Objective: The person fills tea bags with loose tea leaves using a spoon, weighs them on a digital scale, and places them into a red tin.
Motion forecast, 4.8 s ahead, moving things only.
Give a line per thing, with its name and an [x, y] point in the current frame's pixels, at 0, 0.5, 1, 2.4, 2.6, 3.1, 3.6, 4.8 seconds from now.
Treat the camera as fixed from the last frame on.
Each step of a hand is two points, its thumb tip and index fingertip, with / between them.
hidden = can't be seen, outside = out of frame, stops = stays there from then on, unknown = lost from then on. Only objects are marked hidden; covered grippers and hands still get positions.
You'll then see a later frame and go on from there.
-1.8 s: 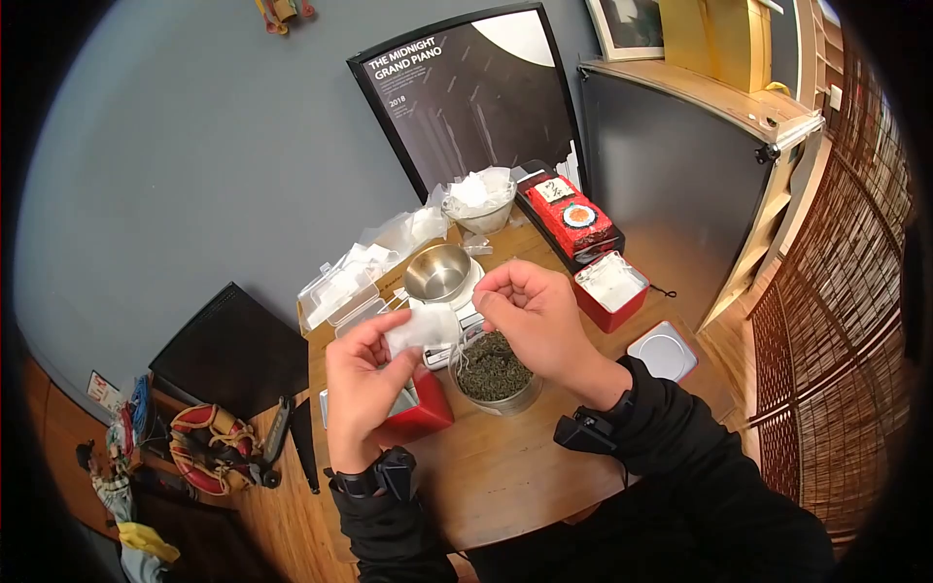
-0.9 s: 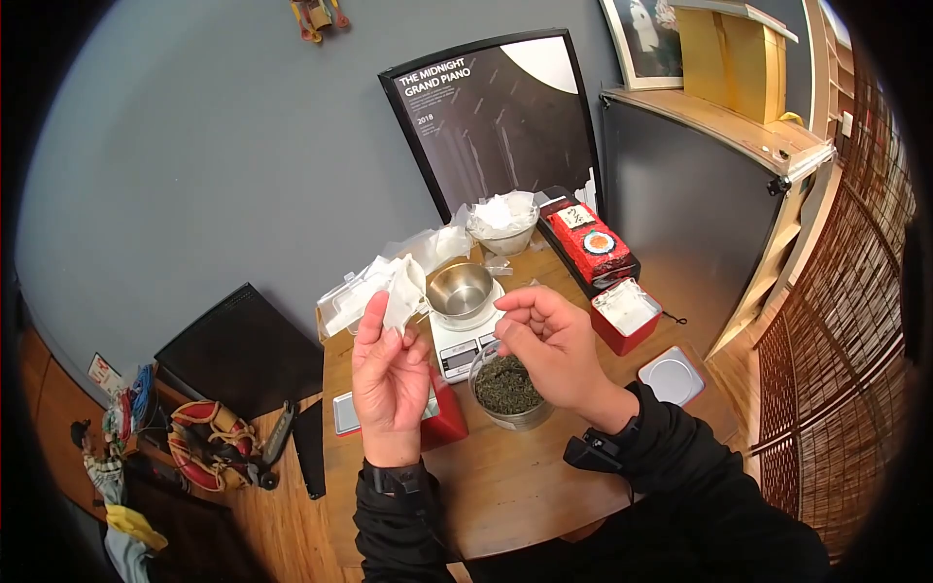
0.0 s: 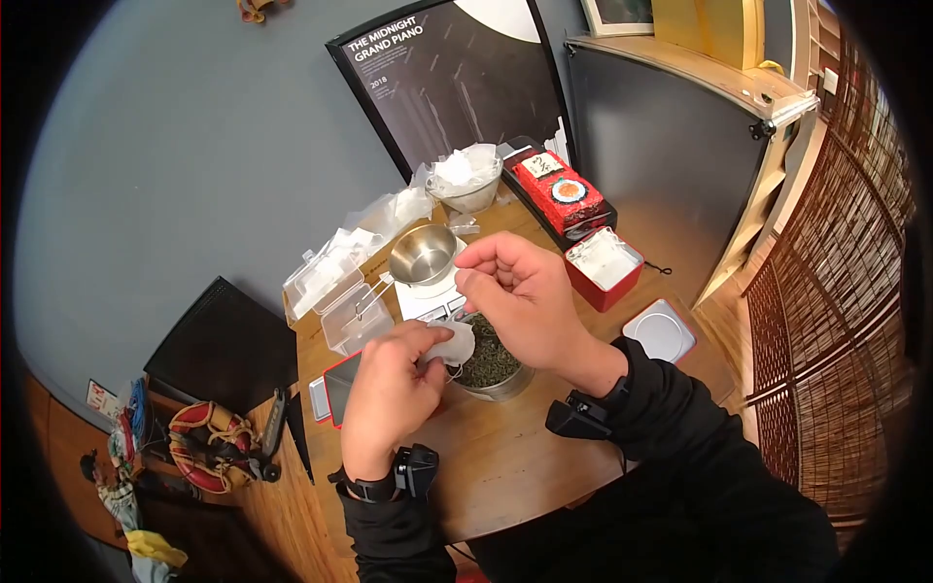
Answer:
white drawstring tea bag: [449, 344] [448, 344] [439, 338] [322, 272] [360, 292] [446, 347] [448, 343] [399, 304]
left hand: [432, 363]/[447, 336] [435, 364]/[454, 330] [426, 359]/[435, 323] [312, 317]/[302, 277] [344, 318]/[336, 285] [429, 368]/[443, 340] [435, 362]/[445, 328] [395, 338]/[365, 284]
right hand: [462, 276]/[457, 265] [457, 282]/[452, 274] [456, 284]/[454, 279] [462, 279]/[459, 276] [463, 273]/[460, 270] [463, 273]/[459, 270] [461, 274]/[457, 272] [456, 307]/[442, 285]

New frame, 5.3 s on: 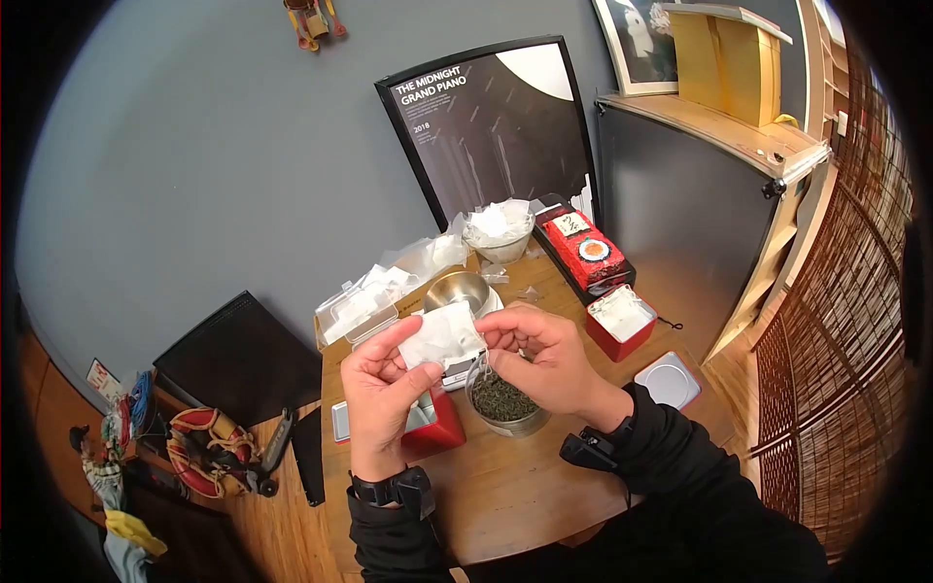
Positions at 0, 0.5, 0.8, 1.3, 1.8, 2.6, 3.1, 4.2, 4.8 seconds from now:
white drawstring tea bag: [443, 337] [453, 346] [460, 339] [467, 336] [469, 337] [477, 342] [459, 355] [476, 332] [470, 338]
left hand: [436, 365]/[415, 317] [440, 373]/[428, 324] [457, 382]/[447, 315] [430, 341]/[453, 326] [441, 342]/[461, 332] [444, 338]/[473, 332] [424, 335]/[453, 338] [444, 357]/[460, 317] [447, 361]/[450, 332]
right hand: [491, 355]/[476, 331] [480, 366]/[474, 345] [478, 350]/[484, 337] [484, 346]/[486, 339] [486, 339]/[496, 334] [491, 336]/[496, 333] [488, 372]/[484, 349] [501, 334]/[498, 335] [492, 348]/[492, 341]

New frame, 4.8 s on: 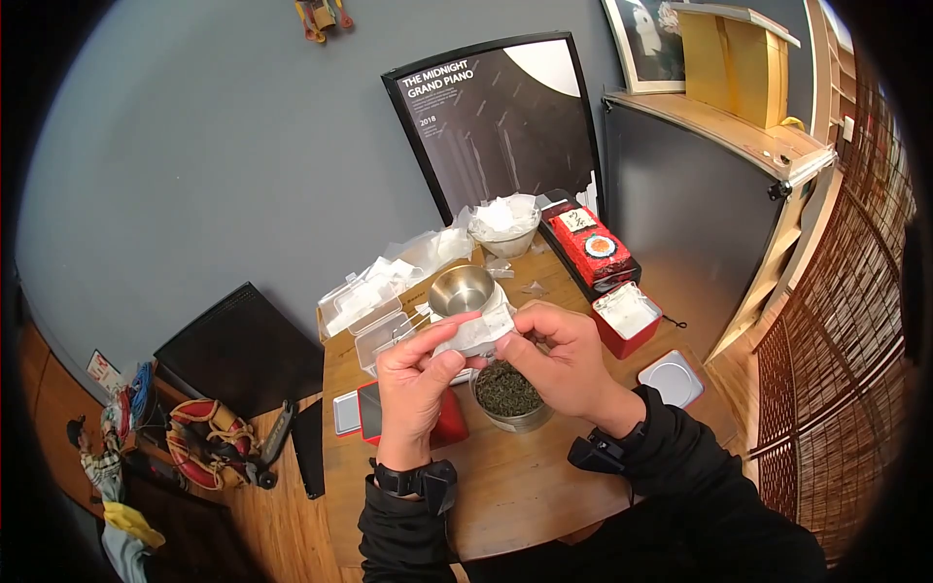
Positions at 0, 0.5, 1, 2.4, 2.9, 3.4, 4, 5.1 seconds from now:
white drawstring tea bag: [477, 331] [484, 360] [492, 380] [448, 309] [519, 311] [628, 316] [622, 309] [623, 309]
left hand: [454, 355]/[457, 325] [467, 370]/[471, 361] [482, 388]/[487, 376] [442, 344]/[436, 327] [479, 364]/[473, 335] [421, 363]/[405, 338] [402, 357]/[388, 337] [409, 394]/[409, 390]
right hand: [499, 341]/[499, 335] [530, 296]/[528, 287] [511, 311]/[512, 303] [490, 337]/[482, 306] [535, 312]/[531, 279] [633, 313]/[623, 302] [632, 304]/[633, 280] [643, 311]/[637, 304]

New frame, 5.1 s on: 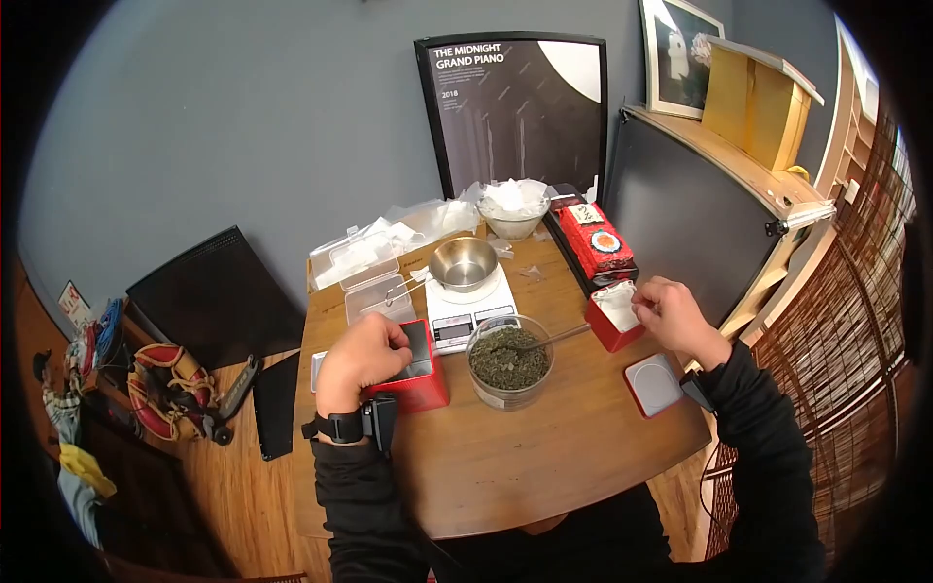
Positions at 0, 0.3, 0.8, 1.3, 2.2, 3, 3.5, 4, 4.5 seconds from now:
left hand: [404, 356]/[403, 352] [418, 362]/[412, 352] [416, 363]/[407, 357] [427, 364]/[406, 353] [435, 362]/[415, 352] [414, 360]/[403, 354] [408, 363]/[398, 356] [403, 363]/[394, 357] [397, 354]/[386, 352]
right hand: [642, 308]/[638, 301] [640, 317]/[638, 315] [552, 353]/[554, 342] [470, 366]/[468, 347] [539, 356]/[527, 354] [521, 265]/[526, 277] [514, 268]/[519, 272] [513, 275]/[516, 278] [509, 282]/[514, 283]

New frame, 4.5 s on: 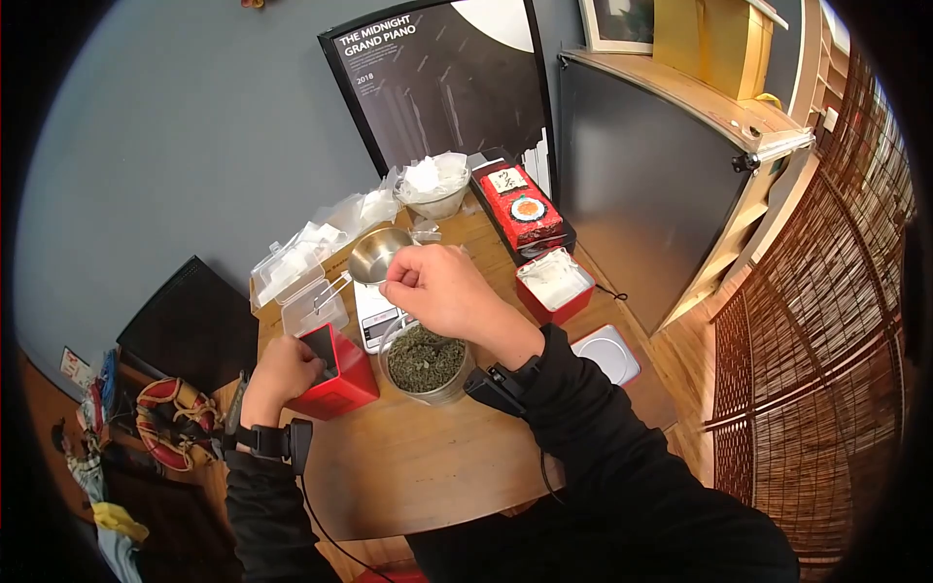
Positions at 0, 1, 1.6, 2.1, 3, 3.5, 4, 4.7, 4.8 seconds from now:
white drawstring tea bag: hidden [296, 345] [347, 333] [354, 328] [362, 323] [352, 314] [356, 305] [358, 303] [352, 309]
left hand: [318, 367]/[312, 365] [279, 348]/[262, 316] [336, 335]/[318, 297] [343, 331]/[323, 292] [393, 348]/[352, 294] [358, 337]/[341, 305] [339, 308]/[350, 293] [358, 325]/[342, 292] [353, 328]/[338, 297]
right hand: [388, 287]/[398, 286] [376, 306]/[379, 288] [366, 337]/[352, 315] [366, 334]/[364, 314] [365, 306]/[369, 310] [357, 294]/[365, 305] [360, 297]/[369, 285] [371, 281]/[384, 293] [368, 285]/[383, 295]

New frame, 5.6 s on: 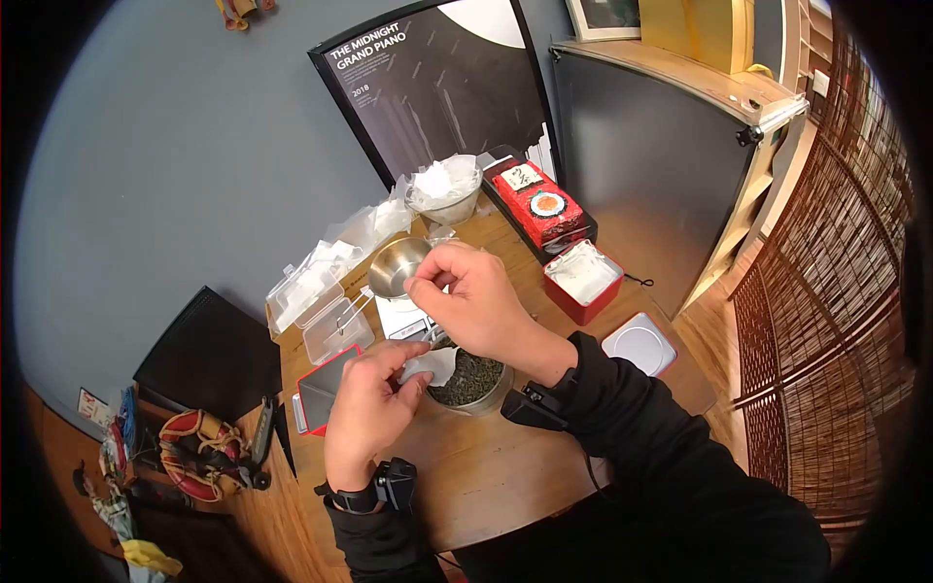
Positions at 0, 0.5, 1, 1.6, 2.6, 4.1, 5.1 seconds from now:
white drawstring tea bag: [430, 366] [434, 368] [422, 354] [303, 308] [370, 316] [432, 367] [358, 325]
left hand: [425, 379]/[426, 348] [424, 372]/[423, 349] [411, 357]/[409, 340] [294, 331]/[294, 304] [342, 335]/[339, 298] [436, 358]/[437, 350] [318, 314]/[328, 308]
right hand: [416, 286]/[426, 288] [414, 291]/[425, 290] [413, 290]/[425, 291] [419, 272]/[425, 278] [396, 341]/[388, 319] [412, 280]/[415, 288] [403, 290]/[410, 298]

